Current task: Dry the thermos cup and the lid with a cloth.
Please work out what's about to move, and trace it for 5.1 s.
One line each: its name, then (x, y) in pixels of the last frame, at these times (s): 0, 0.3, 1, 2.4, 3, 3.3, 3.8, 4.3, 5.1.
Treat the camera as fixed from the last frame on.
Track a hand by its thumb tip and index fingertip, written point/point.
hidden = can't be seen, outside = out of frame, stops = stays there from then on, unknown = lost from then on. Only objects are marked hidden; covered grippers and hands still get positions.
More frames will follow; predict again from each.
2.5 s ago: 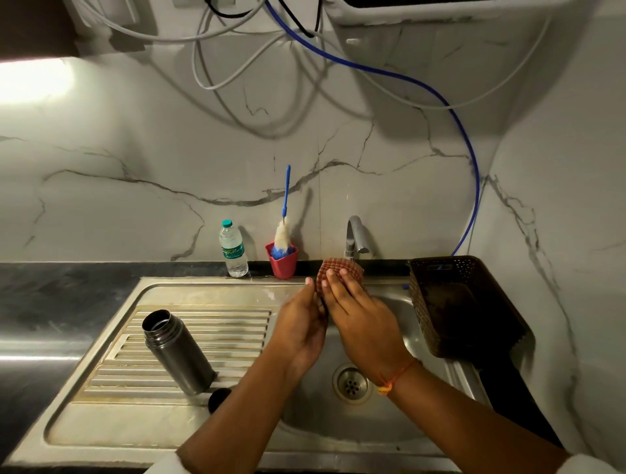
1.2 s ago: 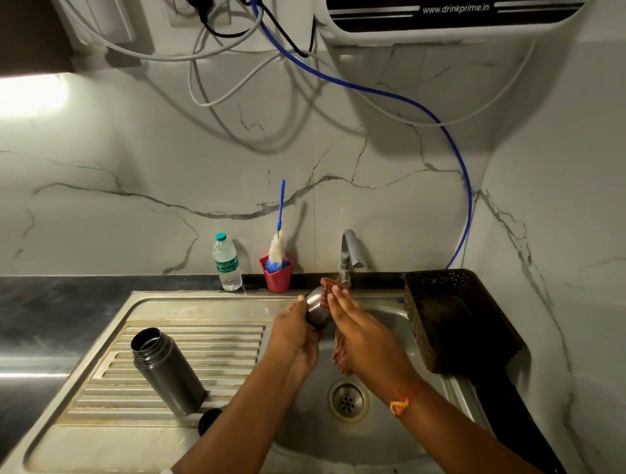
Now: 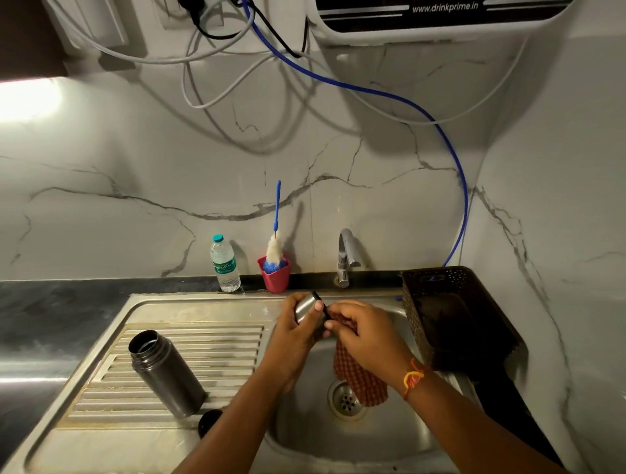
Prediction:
red checkered cloth: (357, 369) (335, 319) (353, 365) (317, 375) (294, 363) (294, 361) (310, 366) (327, 353) (447, 303)
steel thermos cup lid: (310, 309) (314, 322) (323, 318) (295, 334) (243, 334) (242, 348) (238, 360) (228, 368) (228, 368)
left hand: (321, 302)/(319, 299) (313, 295)/(325, 308) (321, 302)/(326, 309) (293, 313)/(300, 316) (259, 347)/(238, 322) (250, 357)/(238, 334) (236, 359)/(234, 352) (293, 336)/(284, 328) (446, 306)/(435, 295)
right hand: (329, 319)/(321, 306) (334, 336)/(323, 326) (332, 317)/(323, 322) (308, 337)/(294, 329) (297, 327)/(292, 313) (299, 328)/(298, 314) (316, 334)/(316, 323) (335, 325)/(335, 315) (451, 290)/(450, 284)

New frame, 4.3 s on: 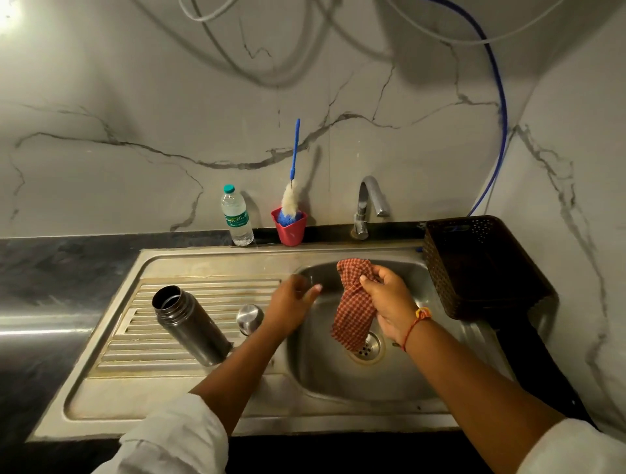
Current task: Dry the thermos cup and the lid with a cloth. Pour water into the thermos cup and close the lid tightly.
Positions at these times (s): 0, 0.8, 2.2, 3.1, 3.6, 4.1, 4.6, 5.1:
red checkered cloth: (353, 305) (477, 254) hidden hidden hidden hidden hidden hidden
clear plastic water bottle with green label: (237, 217) (237, 217) (237, 217) (234, 222) (164, 212) (143, 233) (122, 267) (132, 293)
teal bottle cap: (229, 189) (229, 189) (229, 189) (219, 195) (149, 167) (143, 191) (136, 217) (127, 251)
left hand: (318, 289)/(307, 282) (483, 257)/(468, 245) (238, 234)/(224, 198) (153, 248)/(144, 220) (169, 227)/(141, 184) (144, 246)/(113, 200) (126, 280)/(98, 231) (129, 311)/(119, 259)
right hand: (362, 278)/(361, 268) (485, 240)/(483, 234) (282, 187)/(291, 192) (216, 203)/(223, 194) (130, 170)/(158, 170) (91, 176)/(138, 196) (80, 215)/(114, 219) (141, 257)/(119, 243)

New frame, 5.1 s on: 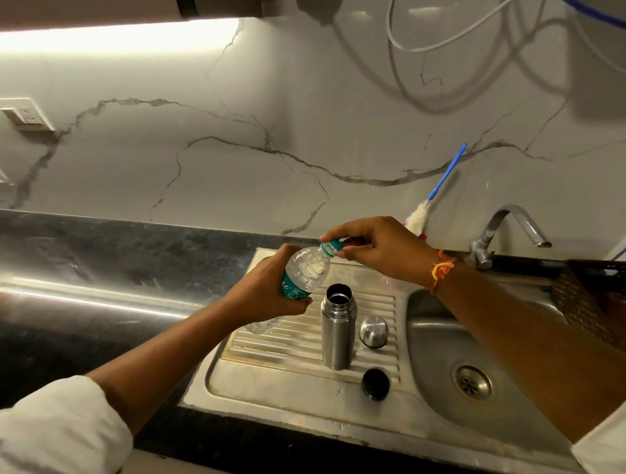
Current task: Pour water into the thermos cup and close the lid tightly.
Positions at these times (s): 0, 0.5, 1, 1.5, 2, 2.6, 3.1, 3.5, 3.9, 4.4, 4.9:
clear plastic water bottle with green label: (294, 284) (285, 296) (283, 297) (282, 295) (281, 293) (281, 290) (280, 287) (277, 286) (278, 284) (277, 281) (276, 277)
teal bottle cap: (335, 244) (375, 279) hidden hidden hidden hidden hidden hidden hidden hidden hidden
left hand: (309, 301)/(304, 251) (293, 315)/(298, 266) (286, 315)/(298, 267) (282, 311)/(299, 263) (281, 307)/(302, 259) (282, 303)/(305, 256) (280, 302)/(304, 254) (278, 299)/(302, 253) (278, 298)/(303, 253) (276, 296)/(303, 252) (276, 293)/(303, 248)
right hand: (342, 252)/(326, 236) (375, 271)/(362, 276) (333, 322)/(347, 280) stops

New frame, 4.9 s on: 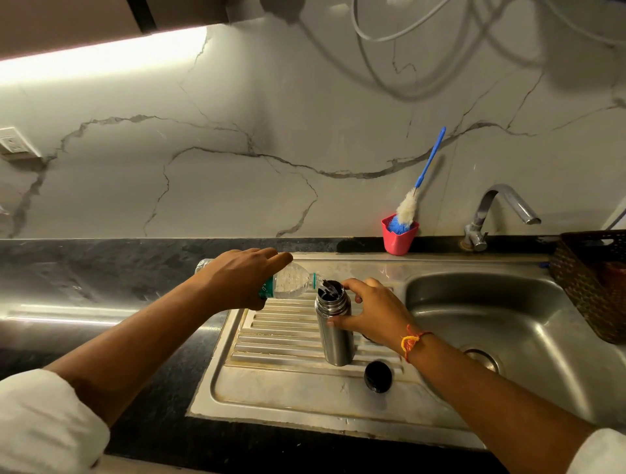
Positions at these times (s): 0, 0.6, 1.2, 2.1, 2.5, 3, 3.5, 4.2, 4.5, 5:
clear plastic water bottle with green label: (266, 281) (265, 275) (269, 268) (275, 258) (277, 257) (273, 255) (295, 249) (290, 250) (296, 247) (314, 231)
teal bottle cap: hidden hidden hidden hidden hidden hidden (324, 206) (322, 212) (332, 205) (346, 197)
left hand: (268, 296)/(292, 249) (267, 288)/(294, 243) (272, 276)/(304, 239) (270, 262)/(314, 242) (270, 258)/(316, 241) (275, 276)/(293, 224) (310, 269)/(301, 220) (301, 271)/(299, 225) (308, 266)/(305, 218) (329, 257)/(306, 201)
right hand: (330, 320)/(338, 280) (330, 321)/(338, 281) (330, 320)/(339, 281) (329, 320)/(338, 281) (328, 321)/(339, 281) (371, 252)/(361, 259) (329, 206)/(323, 195) (325, 213)/(322, 210) (325, 204)/(342, 224) (332, 191)/(341, 198)

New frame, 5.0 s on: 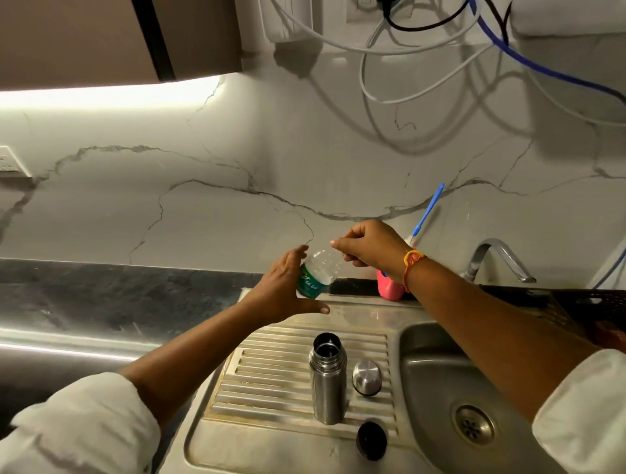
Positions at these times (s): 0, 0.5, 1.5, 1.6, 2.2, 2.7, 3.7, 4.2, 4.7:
clear plastic water bottle with green label: (313, 280) (346, 261) (354, 262) (354, 262) (356, 269) stops
teal bottle cap: (345, 244) (352, 236) (360, 236) (360, 237) (360, 243) stops
black thermos stopper lid: (371, 441) (371, 441) (371, 441) (371, 441) (371, 441) (367, 438) (333, 334) (325, 345) (324, 337)
left hand: (326, 307)/(306, 246) (300, 307)/(291, 259) (310, 303)/(300, 258) (311, 303)/(301, 259) (300, 373)/(308, 299) (317, 405)/(319, 320) (330, 380)/(332, 338) (327, 378)/(327, 335) (331, 377)/(333, 337)
right hand: (333, 240)/(342, 247) (351, 243)/(354, 237) (359, 246)/(364, 233) (360, 245)/(366, 231) (359, 364)/(359, 349) (366, 464)/(362, 422) (330, 350)/(319, 314) (322, 360)/(310, 332) (305, 344)/(325, 321)

